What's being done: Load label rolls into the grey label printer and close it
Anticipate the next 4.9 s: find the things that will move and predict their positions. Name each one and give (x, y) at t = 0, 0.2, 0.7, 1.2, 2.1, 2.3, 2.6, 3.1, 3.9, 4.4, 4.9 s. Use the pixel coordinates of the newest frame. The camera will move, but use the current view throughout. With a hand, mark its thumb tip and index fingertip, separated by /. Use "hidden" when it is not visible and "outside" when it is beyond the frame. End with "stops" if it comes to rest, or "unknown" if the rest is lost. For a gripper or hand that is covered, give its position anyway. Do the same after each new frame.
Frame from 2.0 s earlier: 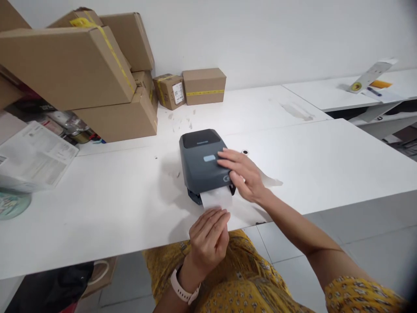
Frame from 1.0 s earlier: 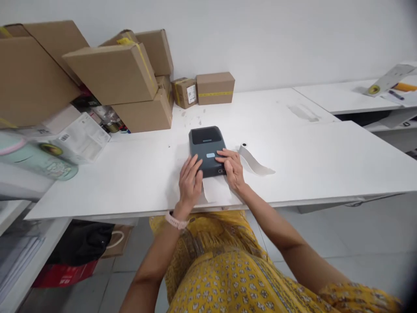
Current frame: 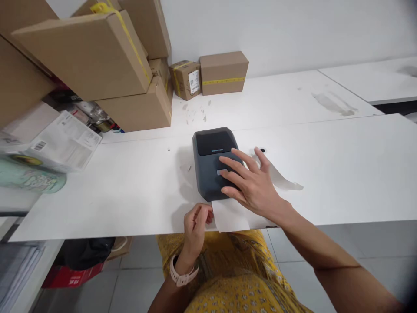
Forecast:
grey label printer: (216, 163) (216, 163) (216, 163) (219, 164) (212, 140) (212, 137) stops
large wide white label roll: (230, 216) (230, 216) (231, 213) (215, 155) (215, 155) (215, 155) (215, 156) (218, 152) (242, 137) stops
small narrow white paper roll: (263, 151) (263, 151) (263, 151) (263, 151) (263, 151) (263, 151) (263, 151) (263, 151) (263, 151) (266, 149) (214, 157)
left hand: (208, 205)/(212, 219) (210, 203)/(211, 220) (225, 213)/(223, 222) (201, 191)/(193, 174) (200, 158)/(195, 149) (202, 161)/(196, 149) (201, 163)/(193, 148) (200, 165)/(191, 144) stops
right hand: (221, 187)/(220, 177) (219, 184)/(219, 179) (236, 194)/(238, 163) (243, 185)/(244, 159) (226, 52)/(219, 59) (221, 53)/(219, 58) (213, 144)/(210, 133) (224, 163)/(202, 135) (250, 139)/(247, 119) (267, 156)/(257, 150) (216, 159)/(208, 154)

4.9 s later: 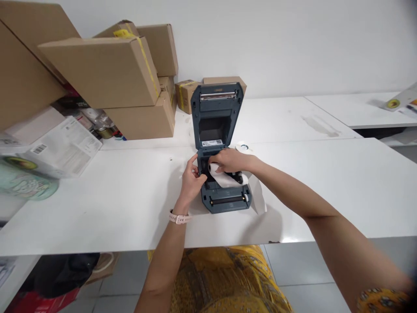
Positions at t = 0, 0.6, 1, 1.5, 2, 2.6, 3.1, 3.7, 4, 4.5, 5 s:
grey label printer: (218, 146) (218, 146) (218, 146) (218, 146) (218, 146) (218, 146) (219, 160) (220, 174) stops
small narrow white paper roll: (216, 169) (216, 171) (218, 173) (218, 174) (219, 174) (219, 175) (219, 175) (231, 217) stops
left hand: (203, 177)/(198, 155) (203, 177)/(198, 155) (205, 175)/(198, 157) (209, 173)/(198, 154) (210, 172)/(198, 154) (213, 178)/(201, 160) (230, 216)/(234, 207) (231, 218)/(237, 219) (231, 217)/(237, 219) (228, 216)/(238, 233) (240, 217)/(239, 232)
right hand: (218, 170)/(210, 165) (222, 184)/(215, 184) (225, 203)/(216, 192) (228, 205)/(218, 195) (228, 206)/(218, 194) (254, 181)/(247, 162) unknown

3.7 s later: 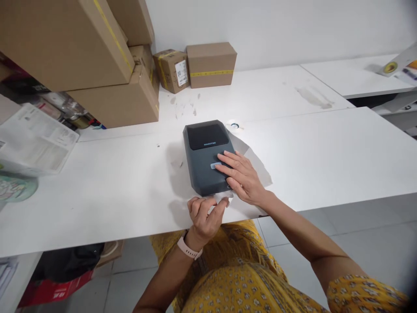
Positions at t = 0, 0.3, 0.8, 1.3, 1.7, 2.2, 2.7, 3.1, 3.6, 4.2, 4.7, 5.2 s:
grey label printer: (209, 157) (210, 156) (210, 157) (210, 157) (210, 157) (214, 151) (204, 129) stops
large wide white label roll: (235, 129) (235, 129) (235, 129) (235, 129) (235, 129) (235, 129) (235, 129) (235, 129) (235, 129) (235, 129) (235, 129) (248, 108)
small narrow white paper roll: (223, 198) (223, 199) (225, 197) (225, 196) (209, 157) (209, 157) (209, 157) (209, 157) (207, 158) (261, 136) (248, 144) (248, 144)
left hand: (221, 200)/(227, 200) (222, 199)/(228, 201) (219, 198)/(229, 213) (231, 198)/(230, 212) (185, 199)/(193, 195) (178, 169)/(182, 152) (200, 156)/(186, 139) (200, 156)/(186, 138) (197, 158)/(179, 134) (197, 157)/(182, 134) stops
right hand: (228, 177)/(213, 167) (232, 176)/(214, 165) (234, 175)/(217, 162) (230, 176)/(216, 166) (218, 175)/(214, 170) (244, 155)/(237, 120) (218, 22)/(210, 30) (216, 111)/(209, 107) (209, 159)/(198, 157) (262, 141)/(259, 134) (248, 137)/(242, 120) (239, 117)/(236, 100)

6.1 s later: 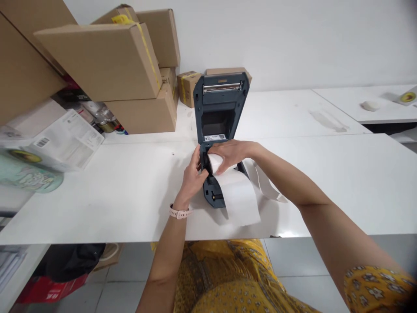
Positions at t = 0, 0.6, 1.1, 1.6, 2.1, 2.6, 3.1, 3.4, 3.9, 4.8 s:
grey label printer: (220, 137) (220, 137) (220, 137) (220, 137) (227, 152) (225, 168) (226, 165) (226, 168) stops
large wide white label roll: (220, 163) (221, 162) (221, 162) (221, 162) (221, 162) (221, 162) (221, 162) (221, 162) (238, 221) (236, 218)
left hand: (208, 170)/(199, 144) (210, 168)/(200, 146) (209, 167)/(202, 148) (226, 191)/(204, 169) (223, 201)/(196, 179) (212, 189)/(194, 168) (220, 186)/(203, 165) (218, 214)/(213, 214) (234, 221)/(232, 226) (212, 200)/(201, 178)
right hand: (218, 174)/(209, 158) (225, 205)/(218, 183) (218, 215)/(214, 187) (252, 165)/(238, 150) (268, 102)/(238, 104) (250, 195)/(232, 181) (251, 200)/(241, 184) (255, 200)/(243, 183) (251, 197)/(239, 182) (256, 192)/(252, 167)

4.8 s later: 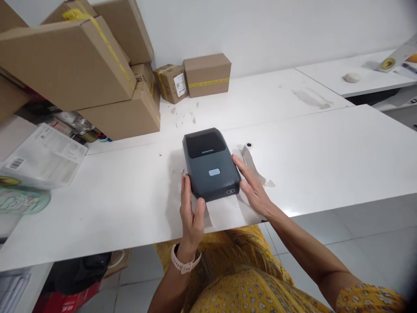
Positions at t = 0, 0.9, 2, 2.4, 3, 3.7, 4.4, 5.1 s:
grey label printer: (210, 164) (201, 141) stops
large wide white label roll: (224, 211) (224, 211) (206, 156) (240, 109) (230, 133) stops
small narrow white paper roll: (248, 148) (248, 148) (248, 148) (248, 148) (248, 148) (235, 145) (207, 165) (208, 166)
left hand: (199, 197)/(187, 176) (195, 164)/(185, 147) (194, 168)/(180, 145) (195, 168)/(181, 146) (194, 168)/(181, 146) (194, 168)/(183, 145) stops
right hand: (240, 183)/(234, 158) (206, 49)/(198, 66) (208, 167)/(191, 147) (235, 121)/(232, 96) (237, 138)/(233, 121) (235, 156)/(225, 143) (204, 168)/(197, 161) (213, 202)/(202, 185)

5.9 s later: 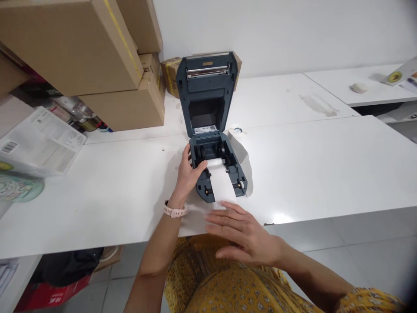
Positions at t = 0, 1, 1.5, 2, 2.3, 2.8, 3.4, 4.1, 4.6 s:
grey label printer: (210, 134) (218, 157) (218, 162) (219, 163) (219, 163) (219, 163) (220, 158) (208, 135) (208, 134)
small narrow white paper roll: (214, 164) (223, 189) (231, 204) (231, 204) (232, 204) (231, 206) (229, 195) (229, 195) (213, 163)
left hand: (207, 161)/(190, 143) (224, 209)/(228, 210) (222, 214)/(217, 197) (206, 216)/(208, 208) (233, 201)/(234, 220) (219, 207)/(226, 224) (197, 193)/(191, 172) (204, 159)/(193, 143) (203, 162)/(193, 143)
right hand: (217, 249)/(205, 219) (252, 159)/(232, 144) (241, 197)/(234, 179) (249, 197)/(238, 180) (250, 199)/(240, 180) (240, 192)/(227, 172) (257, 177)/(246, 152) (232, 45)/(222, 42) (214, 156)/(209, 161)

